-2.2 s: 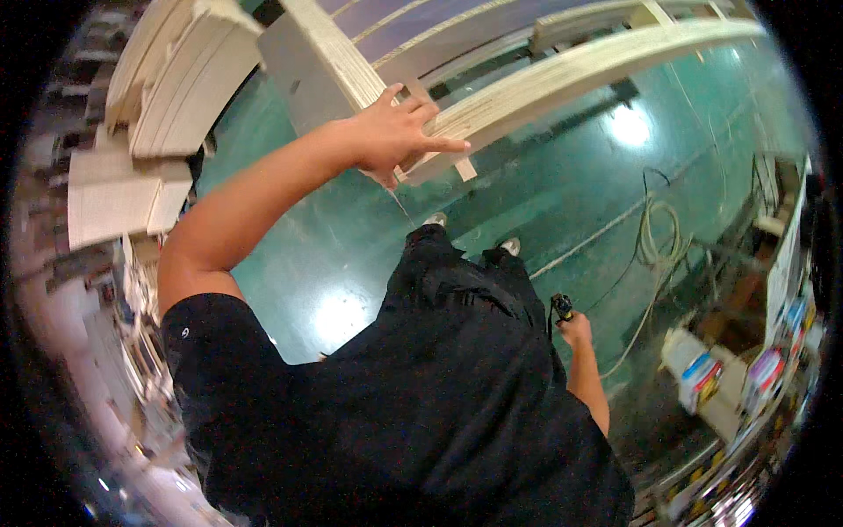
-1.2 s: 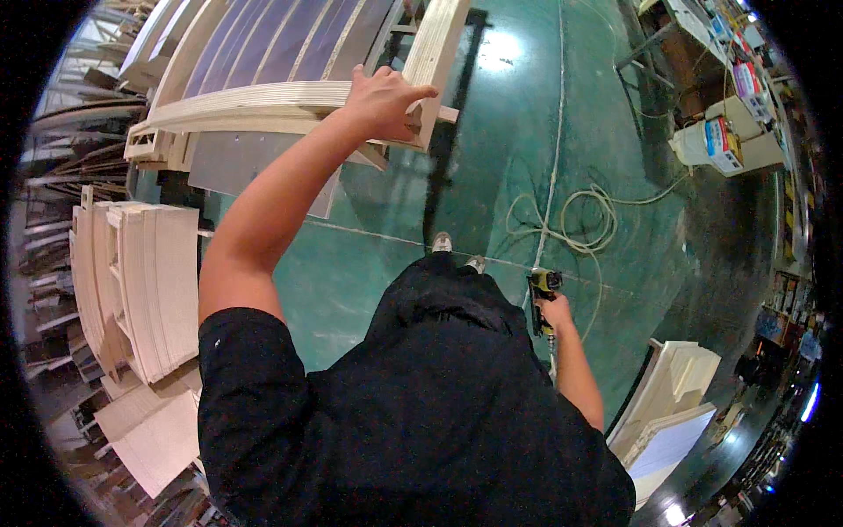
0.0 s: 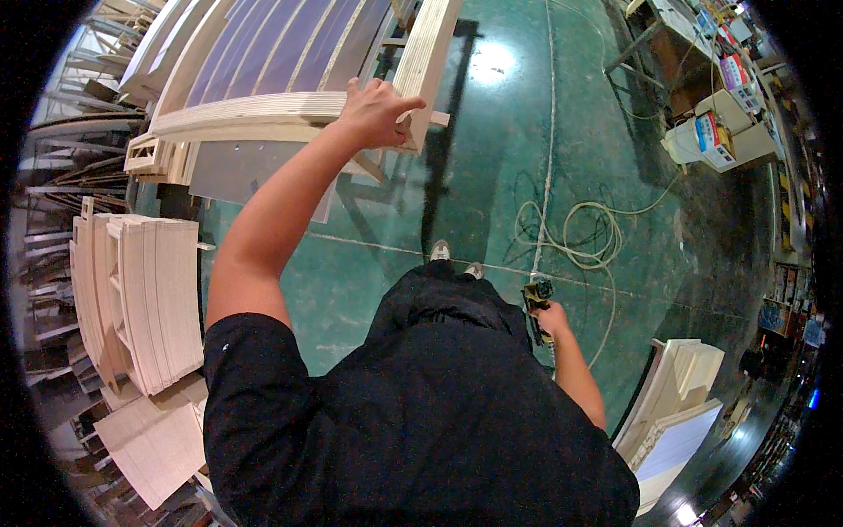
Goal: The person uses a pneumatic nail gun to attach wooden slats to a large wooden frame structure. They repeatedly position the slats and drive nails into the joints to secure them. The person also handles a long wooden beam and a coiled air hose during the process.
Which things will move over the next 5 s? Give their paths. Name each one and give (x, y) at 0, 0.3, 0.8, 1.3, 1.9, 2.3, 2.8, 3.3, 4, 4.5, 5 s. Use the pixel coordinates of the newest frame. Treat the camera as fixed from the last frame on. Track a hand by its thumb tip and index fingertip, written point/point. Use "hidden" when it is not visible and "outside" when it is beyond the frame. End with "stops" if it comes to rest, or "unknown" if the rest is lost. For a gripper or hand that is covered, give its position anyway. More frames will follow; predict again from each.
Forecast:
yellow and black pneumatic nail gun: (537, 295) (536, 295) (553, 263) (516, 247) (460, 178) (466, 177) (490, 196) (480, 185) (462, 181) stops
left hand: (399, 136)/(420, 106) (399, 135)/(418, 105) (379, 131)/(390, 88) (374, 133)/(392, 92) (371, 123)/(393, 92) (372, 124)/(391, 93) (263, 134)/(264, 92) (268, 130)/(264, 104) (322, 131)/(331, 79) (389, 136)/(411, 115) (389, 133)/(411, 113)
right hand: (532, 312)/(536, 308) (531, 312)/(535, 307) (546, 267)/(543, 273) (488, 251)/(509, 241) (429, 186)/(445, 174) (434, 186)/(446, 175) (467, 200)/(475, 192) (454, 193)/(461, 187) (430, 189)/(443, 180) (435, 190)/(448, 181) (428, 188)/(442, 180)

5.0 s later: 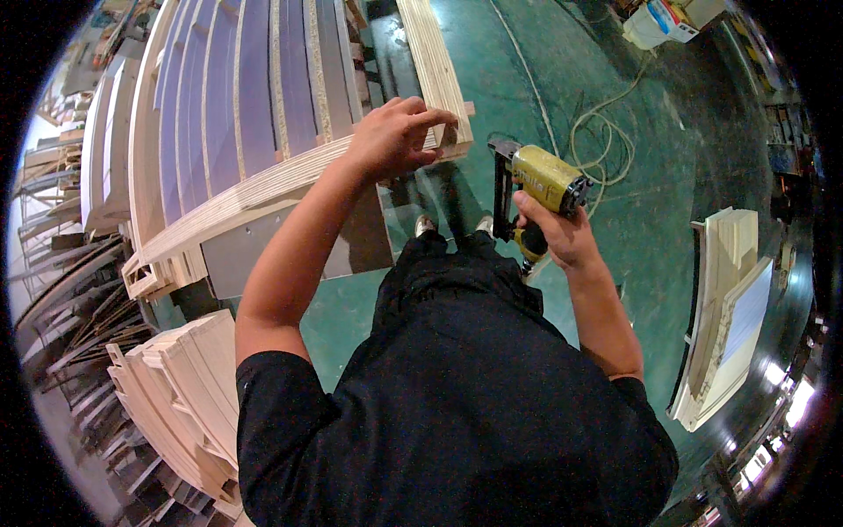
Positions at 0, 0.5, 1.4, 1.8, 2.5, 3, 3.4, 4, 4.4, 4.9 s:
yellow and black pneumatic nail gun: (547, 180) (529, 187) (524, 249) (527, 258) (532, 247) (484, 179) (487, 169) (488, 177) (483, 186) (473, 164)
left hand: (433, 150)/(451, 120) (440, 149)/(449, 122) (442, 150)/(456, 119) (438, 148)/(449, 115) (391, 123)/(455, 111) (415, 126)/(465, 97) (417, 132)/(468, 97) (423, 127)/(477, 100) (426, 121)/(478, 97) (428, 119)/(484, 95)
right hand: (517, 199)/(520, 182) (513, 210)/(529, 188) (493, 251)/(501, 246) (497, 259)/(505, 250) (496, 252)/(506, 240) (442, 196)/(486, 182) (453, 187)/(474, 171) (447, 194)/(476, 183) (442, 200)/(468, 189) (438, 180)/(461, 169)

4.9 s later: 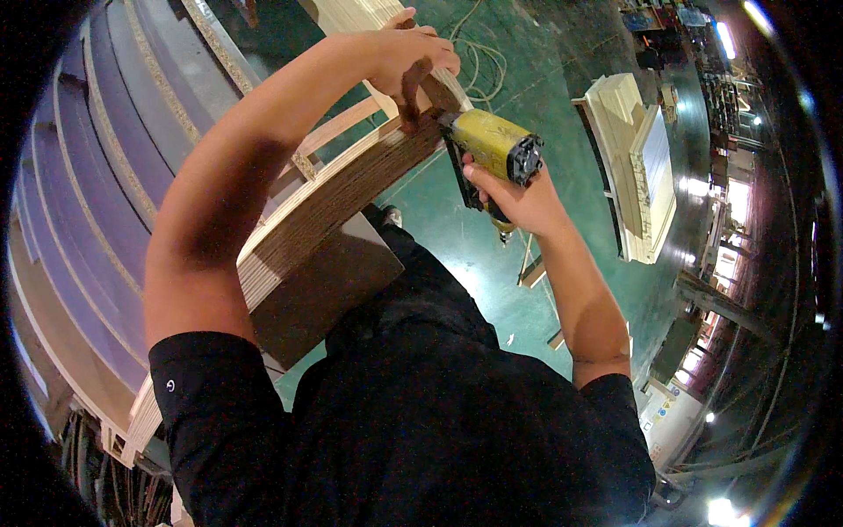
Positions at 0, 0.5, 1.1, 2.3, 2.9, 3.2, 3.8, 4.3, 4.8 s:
yellow and black pneumatic nail gun: (494, 145) (496, 144) (492, 147) (359, 377) (302, 375) (302, 365) (282, 402) (168, 466) (158, 448)
left hand: (394, 109)/(453, 70) (394, 111)/(453, 72) (407, 120)/(454, 72) (143, 429)/(122, 412) (159, 415)/(141, 405) (156, 410)/(142, 404) (130, 432)/(143, 417) (124, 410)/(147, 424) (118, 406)/(150, 420)
right hand: (468, 172)/(474, 151) (469, 171)/(471, 150) (466, 184)/(476, 168) (355, 379)/(358, 384) (299, 380)/(301, 379) (299, 377)/(302, 371) (278, 414)/(281, 401) (181, 480)/(169, 459) (156, 465)/(159, 454)

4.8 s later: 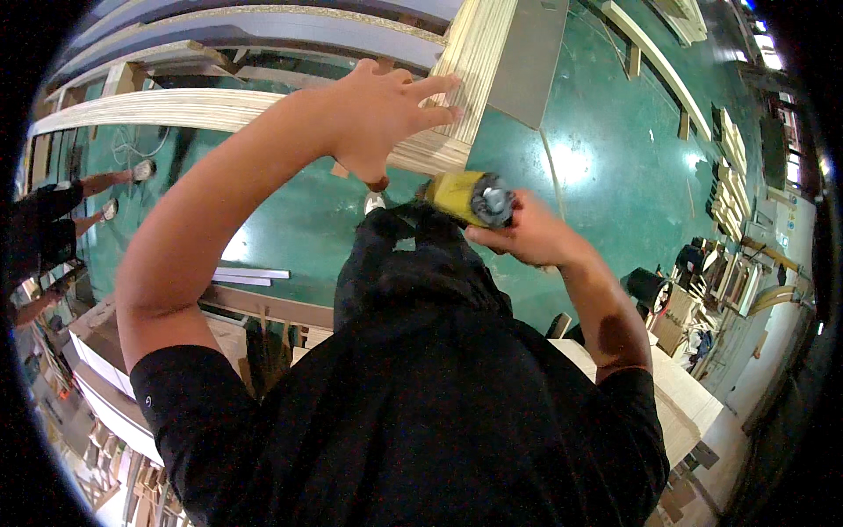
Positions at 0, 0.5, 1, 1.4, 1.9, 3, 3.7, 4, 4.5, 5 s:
yellow and black pneumatic nail gun: (468, 199) (466, 207) (524, 159) (552, 152) (514, 148) (509, 158) (591, 195) (627, 159) (684, 159) (628, 6)
left hand: (370, 162)/(456, 112) (380, 160)/(459, 112) (384, 162)/(456, 115) (385, 164)/(452, 115) (389, 163)/(457, 115) (386, 159)/(454, 113) (405, 147)/(388, 68) (393, 129)/(347, 74) (631, 3)/(623, 1) outside
right hand: (468, 253)/(466, 227) (469, 242)/(464, 205) (530, 206)/(526, 141) (547, 203)/(546, 147) (514, 193)/(515, 140) (517, 204)/(495, 140) (598, 209)/(591, 183) (628, 172)/(626, 154) (682, 169)/(685, 174) (635, 12)/(633, 12)

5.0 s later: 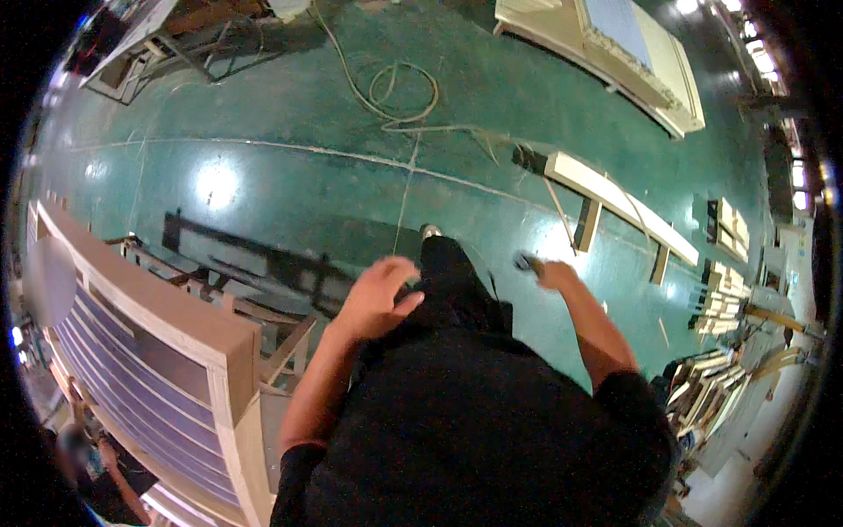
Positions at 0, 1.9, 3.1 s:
yellow and black pneumatic nail gun: (529, 263) hidden (202, 128)
long pale air hose: (406, 108) (220, 50) outside
right hand: (536, 280)/(537, 270) (225, 40)/(235, 45) unknown

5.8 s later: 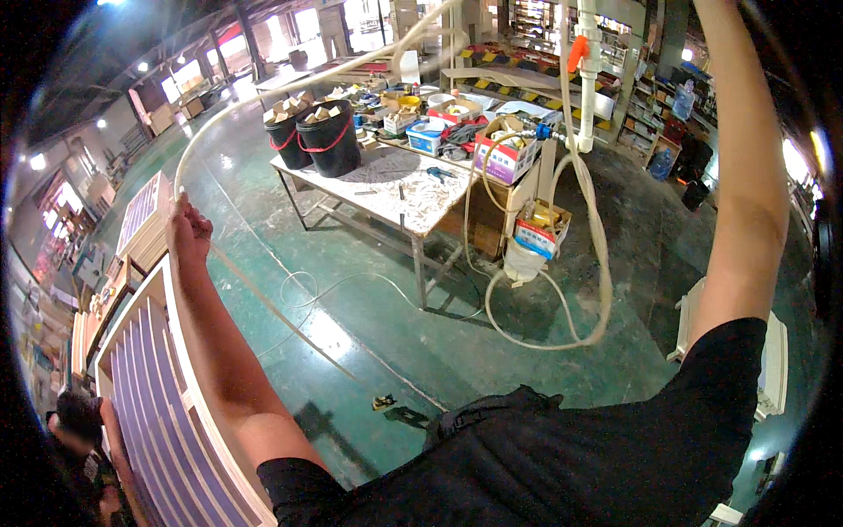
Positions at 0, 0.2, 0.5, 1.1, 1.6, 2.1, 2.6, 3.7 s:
yellow and black pneumatic nail gun: (383, 402) (379, 399) (369, 385) (377, 347) (422, 342) (453, 342) (442, 385) (400, 416)
long pale air hose: (580, 171) (650, 177) (687, 263) (557, 362) (341, 253) (361, 222) (401, 333) (487, 121)
left hand: (185, 190)/(187, 207) (182, 192)/(184, 207) (178, 203)/(181, 214) (198, 174)/(198, 190) (166, 108)/(158, 128) (101, 125)/(99, 178) (45, 242)/(66, 275) (144, 237)/(153, 247)

